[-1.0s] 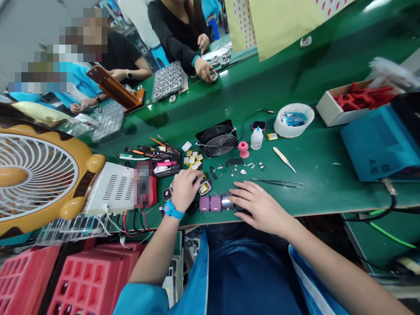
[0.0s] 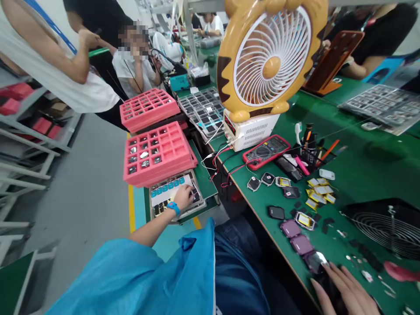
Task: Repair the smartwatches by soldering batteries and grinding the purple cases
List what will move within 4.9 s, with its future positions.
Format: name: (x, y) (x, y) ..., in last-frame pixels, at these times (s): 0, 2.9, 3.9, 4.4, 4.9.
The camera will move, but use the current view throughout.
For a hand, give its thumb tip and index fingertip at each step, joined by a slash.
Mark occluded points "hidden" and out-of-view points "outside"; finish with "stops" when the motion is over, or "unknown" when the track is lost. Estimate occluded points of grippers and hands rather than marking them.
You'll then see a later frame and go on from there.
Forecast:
bunch of small yellow batteries: (320, 192) (277, 183) (273, 188) (277, 199) (279, 207)
small black foam pad sheet: hidden hidden (290, 179) (291, 190) (297, 198)
left hand: (197, 196)/(197, 190) (285, 173)/(293, 174) (283, 176)/(295, 175) (290, 187)/(296, 187) unknown
right hand: (319, 292)/(322, 264) (277, 176)/(287, 166) (297, 182)/(290, 184) (299, 187)/(291, 178) (299, 196)/(290, 186)

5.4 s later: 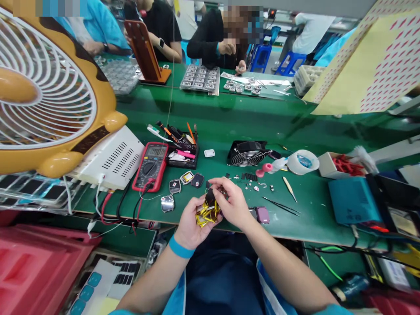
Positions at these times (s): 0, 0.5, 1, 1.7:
bunch of small yellow batteries: (207, 214) (213, 222) (213, 230) (177, 298)
small black foam pad sheet: (210, 198) (219, 201) (227, 201) (190, 265)
left hand: (206, 198)/(212, 195) (215, 206)/(220, 199) (219, 215)/(222, 212) (180, 268)/(186, 267)
right hand: (214, 191)/(206, 187) (219, 190)/(217, 195) (230, 189)/(225, 190) (191, 256)/(199, 255)

